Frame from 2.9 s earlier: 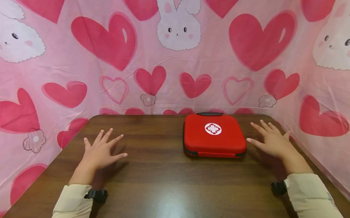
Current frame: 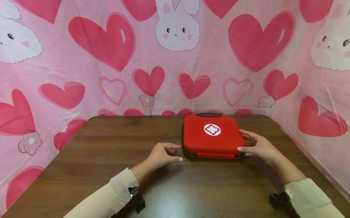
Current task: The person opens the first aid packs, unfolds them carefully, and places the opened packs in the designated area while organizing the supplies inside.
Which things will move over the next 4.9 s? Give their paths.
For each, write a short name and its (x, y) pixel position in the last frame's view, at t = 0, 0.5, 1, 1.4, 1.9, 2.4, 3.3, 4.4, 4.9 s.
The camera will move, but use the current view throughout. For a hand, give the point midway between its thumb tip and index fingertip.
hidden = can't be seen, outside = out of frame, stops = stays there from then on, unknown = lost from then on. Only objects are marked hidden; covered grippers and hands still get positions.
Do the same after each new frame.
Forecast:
left hand: (182, 155) (190, 163) (192, 162) (190, 162) (183, 160) (179, 152) (177, 139) (174, 132) (173, 130)
right hand: (241, 140) (240, 141) (240, 141) (238, 139) (238, 140) (238, 141) (238, 141) (238, 138) (235, 136)

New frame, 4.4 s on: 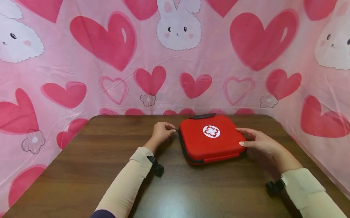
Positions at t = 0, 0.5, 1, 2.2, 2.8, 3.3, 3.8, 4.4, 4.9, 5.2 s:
red zippered first aid case: (212, 138) (210, 141) (207, 138) (206, 139) (205, 139) (205, 140) (204, 142) (203, 141) (203, 138) (202, 138)
left hand: (175, 131) (174, 130) (171, 133) (174, 149) (173, 152) (172, 141) (171, 131) (169, 129) (166, 135) (166, 138)
right hand: (240, 137) (236, 136) (236, 131) (231, 139) (228, 138) (227, 138) (227, 138) (226, 135) (225, 129) (226, 129)

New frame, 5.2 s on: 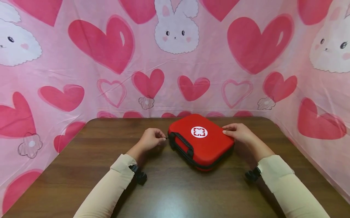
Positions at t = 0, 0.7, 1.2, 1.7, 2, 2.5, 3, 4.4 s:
left hand: (164, 140) (165, 147) (168, 151) (164, 152) (161, 145) (163, 136) (164, 132) (164, 146)
right hand: (224, 131) (232, 140) (226, 134) (225, 133) (225, 132) (223, 132) (222, 131) (228, 140)

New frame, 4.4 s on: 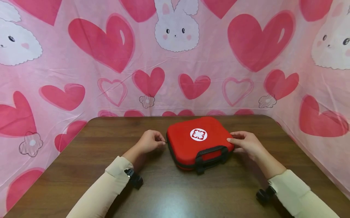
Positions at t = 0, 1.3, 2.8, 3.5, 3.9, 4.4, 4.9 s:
left hand: (164, 145) (162, 141) (168, 150) (172, 142) (190, 145) (197, 151) (203, 153)
right hand: (229, 138) (225, 131) (220, 124) (230, 140) (228, 148) (226, 153) (226, 153)

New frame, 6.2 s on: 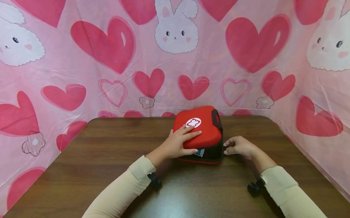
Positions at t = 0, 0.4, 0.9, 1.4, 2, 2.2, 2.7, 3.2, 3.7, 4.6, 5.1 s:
red zippered first aid case: (198, 136) (197, 134) (194, 133) (192, 133) (187, 132) (184, 133) (181, 134) (182, 140) (183, 145) stops
left hand: (199, 143) (193, 138) (183, 133) (174, 129) (160, 123) (153, 121) (136, 120) (131, 133) (130, 146) (128, 145) (146, 139)
right hand: (225, 152) (225, 153) (225, 152) (224, 142) (221, 140) (221, 140) (225, 139) (231, 141) (234, 144) stops

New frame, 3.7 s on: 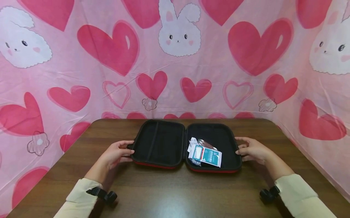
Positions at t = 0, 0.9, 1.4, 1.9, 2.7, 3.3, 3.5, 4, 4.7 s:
teal and white flat packet: (207, 156) (207, 156) (207, 156) (207, 156) (207, 156) (206, 154) (204, 153) (197, 146) (176, 135)
left hand: (133, 147) (131, 146) (149, 141) (173, 145) (196, 149) (197, 152) (196, 147) (188, 140) (166, 130)

